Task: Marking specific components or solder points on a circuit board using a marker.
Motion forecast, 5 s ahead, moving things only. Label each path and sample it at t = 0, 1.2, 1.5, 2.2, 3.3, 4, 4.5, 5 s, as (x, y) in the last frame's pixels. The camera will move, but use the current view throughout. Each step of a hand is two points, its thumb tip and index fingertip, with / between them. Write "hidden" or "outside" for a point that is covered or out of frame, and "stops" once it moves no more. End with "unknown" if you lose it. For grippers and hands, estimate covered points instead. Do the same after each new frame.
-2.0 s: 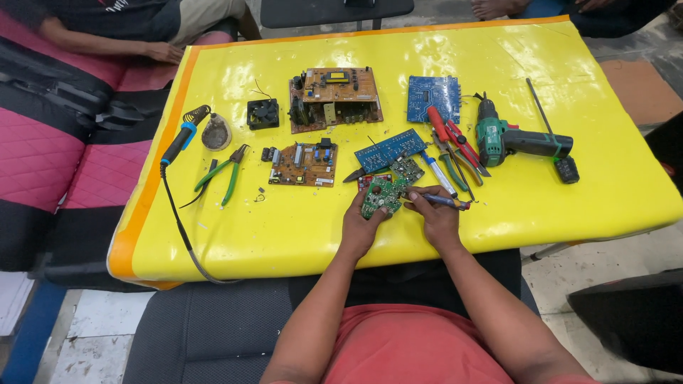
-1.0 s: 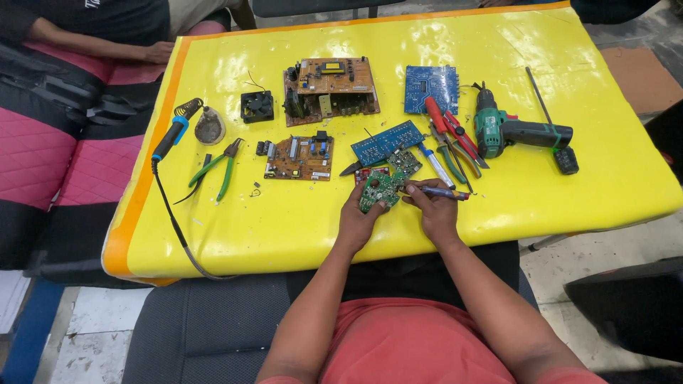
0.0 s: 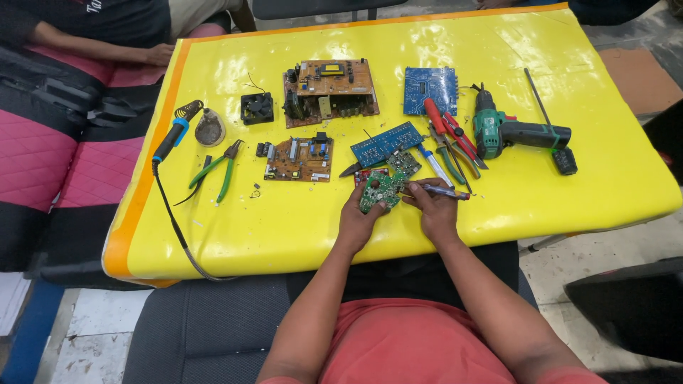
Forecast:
blue pen-like marker with red end: (439, 190) (437, 191) (440, 189) (435, 191) (437, 191) (435, 192) (434, 190) (415, 210)
right hand: (412, 185)/(417, 183) (409, 188)/(413, 184) (414, 184)/(419, 182) (408, 187)/(411, 184) (409, 186)/(412, 184) (407, 188)/(410, 184) (407, 187)/(410, 184) (390, 203)/(393, 198)

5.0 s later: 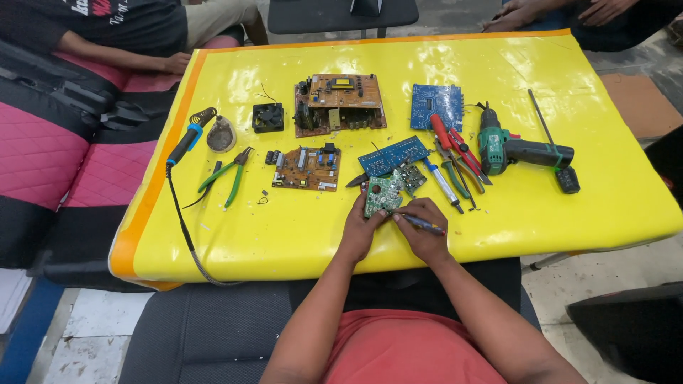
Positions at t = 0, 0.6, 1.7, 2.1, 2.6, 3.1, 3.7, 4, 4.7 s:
green circuit board: (383, 195) (377, 193) (371, 192) (370, 192) (367, 192) (364, 191) (370, 196) (376, 201) (382, 203)
blue pen-like marker with red end: (419, 222) (420, 223) (401, 232) (402, 233) (404, 235) (405, 231) (431, 212) (432, 205) (430, 210)
left hand: (376, 211)/(367, 189) (376, 206)/(371, 186) (377, 207)/(365, 185) (376, 204)/(369, 190) (371, 207)/(364, 193) (370, 205)/(362, 189) (380, 209)/(374, 191) (384, 208)/(385, 200) (389, 206)/(392, 205)
right hand: (395, 214)/(398, 209) (406, 213)/(403, 198) (381, 224)/(381, 210) (384, 223)/(382, 209) (385, 222)/(380, 210) (387, 220)/(383, 209) (411, 204)/(411, 202) (409, 201)/(409, 195) (402, 202)/(405, 198)

